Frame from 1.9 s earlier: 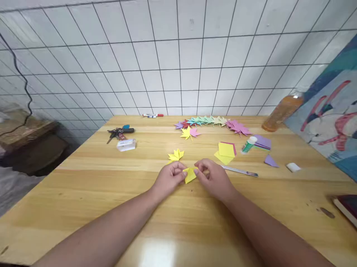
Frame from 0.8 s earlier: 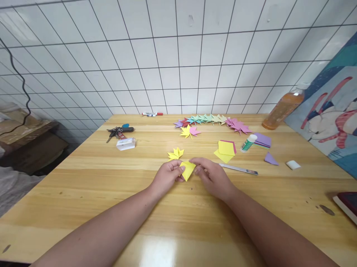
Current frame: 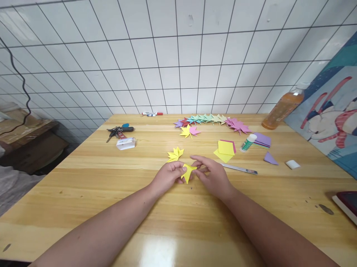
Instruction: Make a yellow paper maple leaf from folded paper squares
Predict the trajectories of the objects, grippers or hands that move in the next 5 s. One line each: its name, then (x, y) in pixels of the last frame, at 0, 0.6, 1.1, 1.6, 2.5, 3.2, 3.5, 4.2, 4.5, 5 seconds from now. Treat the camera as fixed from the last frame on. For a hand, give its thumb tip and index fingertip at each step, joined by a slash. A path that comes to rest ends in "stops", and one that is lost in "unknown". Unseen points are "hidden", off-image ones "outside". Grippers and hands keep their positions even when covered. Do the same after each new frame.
left hand: (190, 168)/(190, 174) (189, 167)/(191, 172) (189, 166)/(190, 172) (188, 166)/(189, 174) (186, 166)/(186, 166) (189, 172)/(190, 170) (187, 167)/(185, 165) (191, 173)/(186, 157) (192, 172)/(186, 156) (193, 171)/(191, 175)
right hand: (196, 171)/(190, 159) (191, 170)/(191, 163) (194, 170)/(188, 165) (195, 175)/(190, 173) (191, 168)/(193, 168) (192, 172)/(192, 178) (196, 167)/(192, 170) (193, 172)/(190, 166) (195, 171)/(188, 168) (193, 170)/(193, 171)

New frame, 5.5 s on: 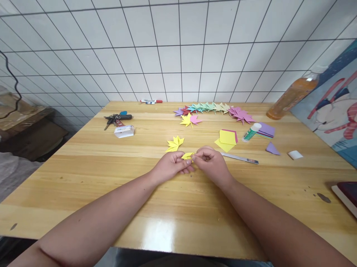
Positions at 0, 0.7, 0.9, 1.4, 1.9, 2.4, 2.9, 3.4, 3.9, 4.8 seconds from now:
small yellow folded paper leaf piece: (187, 156) (189, 157) (189, 155) (188, 156) (187, 155) (189, 157) (189, 157) (191, 160) (194, 158) (205, 139)
left hand: (194, 161)/(192, 164) (194, 162)/(192, 164) (192, 161)/(191, 161) (192, 160)/(190, 164) (192, 160)/(189, 162) (190, 158)/(187, 159) (194, 163)/(187, 163) (194, 167)/(186, 158) (195, 164)/(193, 173) (180, 158)/(177, 147)
right hand: (193, 158)/(195, 160) (194, 155)/(194, 159) (192, 158)/(196, 162) (191, 160)/(196, 163) (194, 155)/(192, 155) (191, 161)/(195, 162) (192, 160)/(192, 160) (188, 158)/(190, 161) (193, 154)/(194, 157) (250, 137)/(279, 128)

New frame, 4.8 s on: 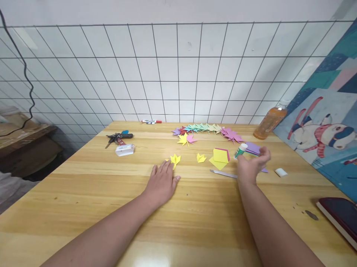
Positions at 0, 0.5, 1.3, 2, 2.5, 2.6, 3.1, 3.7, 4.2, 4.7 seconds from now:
yellow paper maple leaf assembly: (175, 160) (188, 175) (191, 177) (189, 177) (191, 176) (191, 177) (189, 177) stops
green and white glue bottle: (240, 151) (242, 148) (206, 168) (198, 169) (201, 164) (202, 163) (198, 168) (199, 174) (234, 148) (242, 151)
left hand: (177, 176)/(174, 164) (186, 187)/(190, 180) (191, 200)/(195, 183) (192, 200)/(195, 186) (192, 200)/(196, 185) (193, 200)/(196, 183) (192, 199)/(196, 185) (189, 192)/(194, 183) (192, 198)/(194, 186) (192, 195)/(194, 185)
right hand: (241, 155)/(263, 147) (235, 150)/(239, 146) (202, 165)/(207, 169) (192, 170)/(199, 171) (195, 165)/(202, 167) (196, 165)/(203, 166) (194, 168)/(200, 170) (193, 176)/(198, 177) (232, 149)/(235, 144) (236, 155)/(247, 148)

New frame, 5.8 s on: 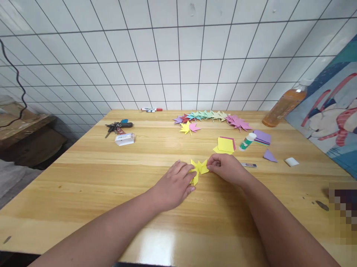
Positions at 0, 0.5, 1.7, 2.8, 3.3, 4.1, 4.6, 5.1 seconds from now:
small yellow folded paper leaf piece: (203, 167) (201, 167) (200, 167) (199, 166) (191, 161) (184, 161) hidden hidden
yellow paper maple leaf assembly: (195, 172) (195, 172) (195, 170) (194, 172) (186, 168) (182, 168) (184, 165) (184, 161)
left hand: (194, 188)/(198, 175) (195, 189)/(199, 172) (197, 192)/(200, 175) (195, 186)/(199, 174) (180, 162)/(184, 155) (170, 151)/(173, 149) (183, 168)/(186, 163) (178, 165)/(186, 161)
right hand: (210, 167)/(208, 168) (210, 169)/(208, 170) (206, 167)/(205, 170) (201, 154)/(205, 153) (211, 154)/(208, 151) (194, 175)/(186, 168) (197, 169)/(187, 162) (191, 173)/(186, 159)

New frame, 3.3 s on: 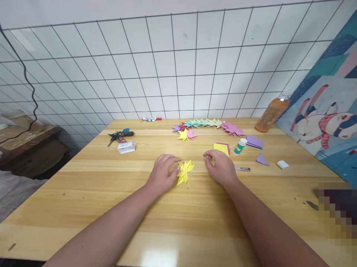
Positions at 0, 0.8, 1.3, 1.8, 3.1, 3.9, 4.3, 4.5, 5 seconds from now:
yellow paper maple leaf assembly: (184, 172) (180, 172) (181, 170) (182, 166) (175, 160) stops
yellow paper square: (218, 158) (218, 158) (218, 158) (218, 158) (214, 154) (185, 172) (189, 169) (187, 169) (186, 171)
left hand: (179, 167)/(182, 161) (169, 158)/(172, 155) (182, 174)/(184, 168) (177, 171)/(184, 167) (183, 171)/(191, 180) (186, 168)/(191, 173) (189, 171)/(190, 171) (188, 171)/(184, 169) (188, 171)/(188, 178)
right hand: (208, 159)/(204, 157) (192, 180)/(184, 174) (194, 174)/(185, 167) (189, 178)/(184, 164) (219, 152)/(218, 153) (191, 170)/(191, 171) (190, 170)/(189, 163) (189, 170)/(188, 170) (190, 170)/(189, 172)

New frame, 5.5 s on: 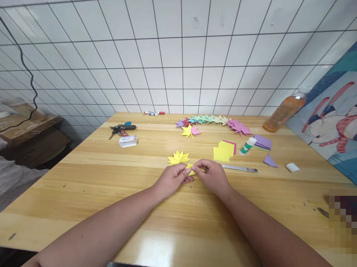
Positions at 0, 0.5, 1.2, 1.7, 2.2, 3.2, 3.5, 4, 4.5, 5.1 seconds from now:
yellow paper square: (190, 169) (191, 170) (191, 169) (192, 164) (191, 165) (196, 163) (199, 161) (193, 164) (192, 167) (191, 162)
left hand: (192, 170)/(193, 176) (192, 171)/(194, 175) (193, 172)/(191, 181) (190, 169)/(191, 175) (189, 169)/(187, 178) (192, 170)/(190, 178) (186, 160)/(191, 165) (187, 162)/(192, 167) (189, 167)/(188, 160) (188, 166)/(186, 163)
right hand: (194, 168)/(193, 170) (194, 167)/(193, 171) (194, 167)/(194, 170) (189, 170)/(190, 169) (197, 166)/(199, 171) (198, 165)/(203, 169) (201, 164)/(203, 167) (199, 166)/(193, 157) (198, 174)/(192, 171) (193, 169)/(192, 168)

